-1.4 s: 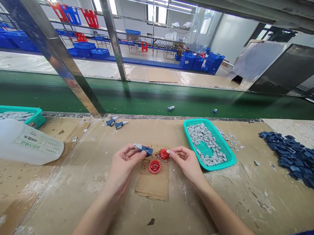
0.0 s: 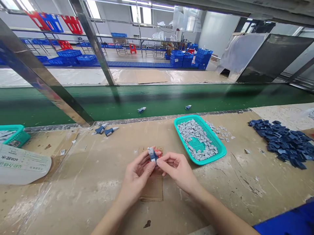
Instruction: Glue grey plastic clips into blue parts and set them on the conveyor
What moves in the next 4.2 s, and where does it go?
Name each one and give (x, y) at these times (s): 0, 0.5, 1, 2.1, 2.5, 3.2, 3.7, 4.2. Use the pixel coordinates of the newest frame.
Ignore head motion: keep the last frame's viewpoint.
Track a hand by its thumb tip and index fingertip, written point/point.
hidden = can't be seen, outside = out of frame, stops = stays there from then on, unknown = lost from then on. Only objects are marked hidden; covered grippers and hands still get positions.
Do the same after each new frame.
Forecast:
blue part with grey tip: (153, 155) (143, 158) (134, 111) (122, 112) stops
blue part with grey tip: (142, 110) (142, 110) hidden (126, 136) (131, 158) (134, 160) (141, 164) (150, 166)
small grey plastic clip: hidden hidden hidden (165, 151) (157, 154) (159, 154) (152, 162) hidden
left hand: (155, 162)/(155, 148) (147, 161)/(147, 153) (137, 115)/(139, 110) (125, 138)/(126, 133) (136, 159)/(132, 153) (141, 161)/(136, 154) (149, 167)/(143, 161) (153, 169)/(151, 166)
right hand: (157, 162)/(157, 165) (194, 140)/(192, 137) (187, 139)/(184, 137) (166, 151)/(162, 152) (159, 152)/(161, 156) (159, 152)/(162, 155) (153, 162)/(157, 164) (155, 165)/(157, 166)

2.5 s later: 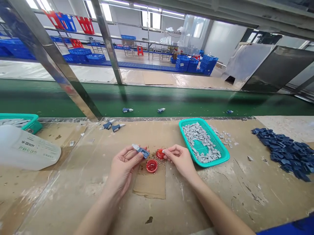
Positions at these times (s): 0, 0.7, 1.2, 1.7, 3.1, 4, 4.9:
blue part with grey tip: (141, 151) (143, 153) (150, 157) (162, 158) (121, 107) (89, 103) (89, 103)
blue part with grey tip: (161, 110) (161, 110) (161, 110) (161, 110) hidden (140, 142) (141, 149)
small grey plastic clip: (162, 151) (164, 152) (159, 158) hidden hidden hidden hidden
left hand: (144, 153)/(140, 148) (148, 156)/(143, 150) (156, 162)/(150, 156) (159, 165)/(157, 161) (123, 107)/(121, 103) (142, 146)/(137, 138) (148, 154)/(142, 147)
right hand: (164, 150)/(166, 154) (165, 150)/(167, 153) (160, 157)/(163, 161) (162, 161)/(162, 163) (198, 143)/(197, 140) (195, 142)/(194, 142) (163, 149)/(165, 152)

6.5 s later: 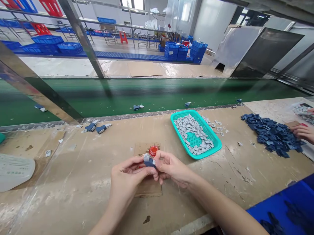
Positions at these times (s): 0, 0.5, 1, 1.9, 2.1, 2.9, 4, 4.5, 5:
blue part with grey tip: (149, 161) (156, 164) (131, 142) (42, 110) stops
blue part with grey tip: (138, 107) (138, 107) (138, 107) (109, 105) (111, 104) (123, 151) (138, 164) (142, 167) (148, 153)
small grey plastic clip: hidden hidden hidden hidden (196, 125) (156, 152) (151, 160) (151, 166) hidden
left hand: (156, 168)/(151, 162) (154, 169)/(152, 157) (130, 143)/(134, 137) (111, 106)/(108, 106) (113, 108)/(107, 105) (127, 152)/(123, 147) (147, 165)/(143, 159) (146, 169)/(150, 161) (143, 159)/(142, 143)
right hand: (155, 160)/(156, 166) (157, 162)/(159, 165) (188, 136)/(188, 130) (195, 127)/(192, 125) (202, 125)/(194, 124) (157, 151)/(158, 153) (153, 157)/(156, 162) (150, 165)/(151, 162) (155, 158)/(152, 163)

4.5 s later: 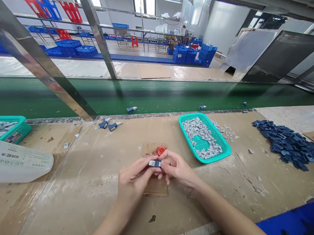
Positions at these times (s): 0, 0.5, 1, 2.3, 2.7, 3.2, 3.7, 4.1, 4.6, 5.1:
blue part with grey tip: (155, 163) (161, 151) (147, 154) hidden (121, 104) stops
blue part with grey tip: (132, 109) (132, 109) (132, 109) hidden (135, 143) (136, 147) (137, 150) (141, 153) (148, 157) (146, 157)
left hand: (155, 167)/(159, 160) (153, 157)/(152, 141) (143, 156)/(146, 148) unknown
right hand: (159, 163)/(159, 161) (164, 156)/(161, 162) (185, 144)/(184, 144) (199, 141)/(199, 144) (194, 144)/(194, 140) (195, 137)/(195, 138) (166, 148)/(166, 150) (165, 148)/(166, 151) (170, 151)/(169, 154) (165, 149)/(166, 152)

